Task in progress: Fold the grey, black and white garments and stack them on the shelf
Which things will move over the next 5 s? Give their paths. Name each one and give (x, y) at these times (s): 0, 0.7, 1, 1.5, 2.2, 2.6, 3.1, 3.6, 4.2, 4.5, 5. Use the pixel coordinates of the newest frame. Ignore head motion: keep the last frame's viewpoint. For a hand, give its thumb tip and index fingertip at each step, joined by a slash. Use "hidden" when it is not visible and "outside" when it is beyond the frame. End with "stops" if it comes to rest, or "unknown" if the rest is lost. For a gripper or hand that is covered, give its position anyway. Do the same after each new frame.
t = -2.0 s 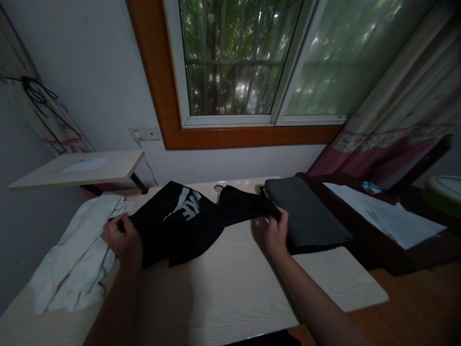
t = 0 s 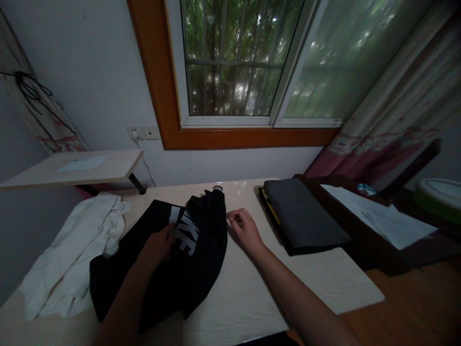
black Nike T-shirt: (176, 259) (179, 253) (184, 253) (186, 253) (207, 255) (207, 256) (211, 258) (200, 271) (196, 278) (195, 272) (195, 273)
left hand: (174, 232)/(175, 226) (157, 230)/(157, 224) (152, 233)/(151, 223) (160, 239)/(157, 227) (165, 245)/(159, 255) (182, 223)/(184, 219) (187, 222)/(185, 226) (153, 258)/(146, 256) (171, 217)/(170, 206) (149, 210)/(150, 207) (148, 213)/(149, 211)
right hand: (230, 220)/(229, 216) (231, 220)/(231, 226) unknown

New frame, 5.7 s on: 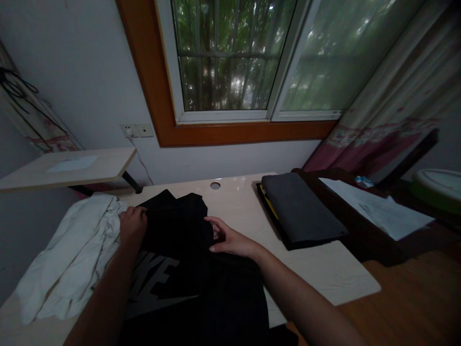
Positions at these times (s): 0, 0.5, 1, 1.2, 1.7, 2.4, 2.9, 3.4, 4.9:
left hand: (144, 213)/(147, 211) (141, 213)/(144, 211) (141, 213)/(143, 211) (140, 213)/(143, 211) (140, 213)/(143, 211) (139, 214)/(142, 211) (137, 214)/(140, 212) stops
right hand: (213, 253)/(205, 220) (233, 207)/(233, 196) unknown

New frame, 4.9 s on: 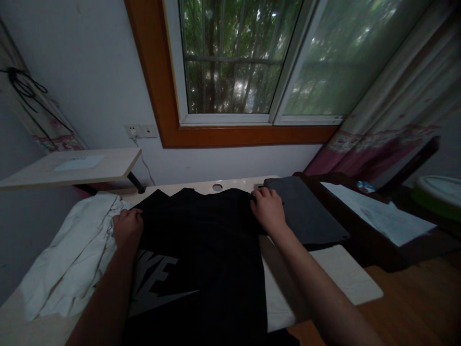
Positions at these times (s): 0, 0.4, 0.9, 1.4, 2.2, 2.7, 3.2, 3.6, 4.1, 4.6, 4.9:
black Nike T-shirt: (200, 266) (199, 267) (201, 261) (206, 256) (207, 265) (208, 270) (207, 275) stops
left hand: (138, 215)/(140, 213) (140, 214)/(141, 210) (155, 216)/(159, 212) (168, 238)/(174, 225) (163, 253)/(170, 236) (158, 273)/(168, 252) (158, 246)/(164, 240) (157, 219)/(170, 210) (146, 218)/(149, 213) unknown
right hand: (254, 201)/(252, 194) (234, 238)/(232, 228) (240, 222)/(240, 210) (233, 203)/(230, 195) (238, 223)/(233, 212) (243, 246)/(237, 230) (239, 225)/(239, 224) (221, 222)/(217, 213) (229, 230)/(224, 220) (231, 232)/(225, 222) (232, 213)/(228, 208)

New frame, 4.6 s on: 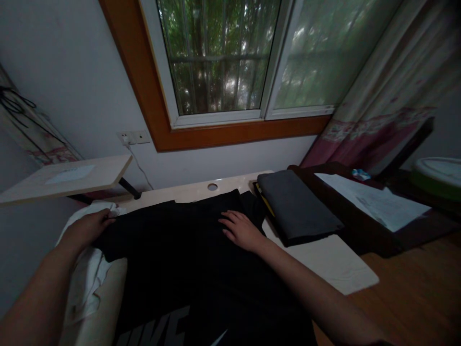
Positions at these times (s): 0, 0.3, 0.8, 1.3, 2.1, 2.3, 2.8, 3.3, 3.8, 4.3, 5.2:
black Nike T-shirt: (202, 275) (201, 274) (202, 273) (202, 273) (202, 270) (201, 269) (198, 265) (199, 264) (199, 265) (200, 266) (201, 272)
right hand: (225, 231)/(219, 221) (226, 211)/(222, 208) (224, 194)/(227, 194) (224, 198)/(217, 196) (226, 192)/(224, 186) (225, 192)/(229, 187) (240, 188)/(239, 186) (237, 182)/(236, 182) (201, 206)/(201, 197) (222, 202)/(223, 193) (226, 214)/(221, 208)

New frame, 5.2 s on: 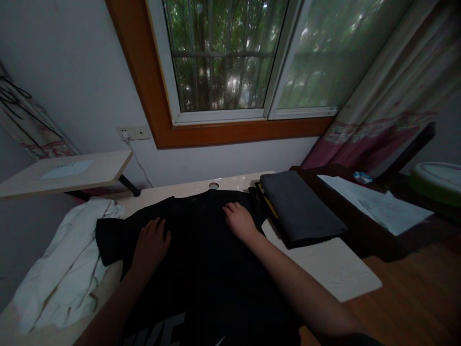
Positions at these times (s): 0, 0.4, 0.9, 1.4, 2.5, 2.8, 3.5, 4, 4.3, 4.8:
black Nike T-shirt: (202, 273) (201, 269) (198, 258) (197, 256) (200, 258) (201, 259) (200, 257) (198, 259) stops
left hand: (168, 232)/(164, 221) (167, 223)/(163, 213) (166, 209)/(162, 200) (165, 207)/(162, 198) (164, 227)/(165, 215) (163, 232)/(163, 219) (159, 230)/(159, 216) (156, 228)/(156, 214) stops
right hand: (228, 214)/(223, 207) (222, 212)/(220, 203) (217, 201)/(216, 191) (225, 191)/(223, 185) (232, 220)/(229, 208) (230, 219)/(228, 206) (241, 206)/(244, 197) (218, 216)/(218, 203) (203, 236)/(203, 220) (245, 227)/(241, 213)

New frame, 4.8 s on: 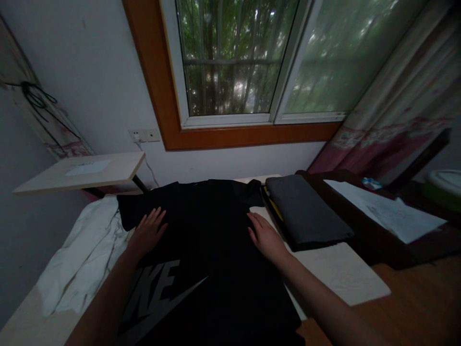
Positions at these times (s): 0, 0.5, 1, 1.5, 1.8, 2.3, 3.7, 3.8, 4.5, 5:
black Nike T-shirt: (203, 257) (203, 257) (203, 257) (203, 257) (204, 257) (204, 263) (204, 266) stops
left hand: (165, 226)/(165, 213) (165, 226)/(165, 213) (165, 226)/(166, 213) (165, 226)/(165, 213) (165, 227)/(165, 213) (163, 238)/(165, 224) (164, 247)/(166, 232) (172, 235)/(172, 223) (178, 202)/(174, 194) (171, 204)/(167, 195)
right hand: (251, 228)/(247, 215) (254, 233)/(246, 223) (255, 234)/(247, 225) (254, 233)/(248, 225) (255, 233)/(252, 231) (256, 235)/(259, 241) (235, 203)/(234, 194) (235, 204)/(234, 195) (233, 202)/(232, 194) (236, 208)/(232, 202)

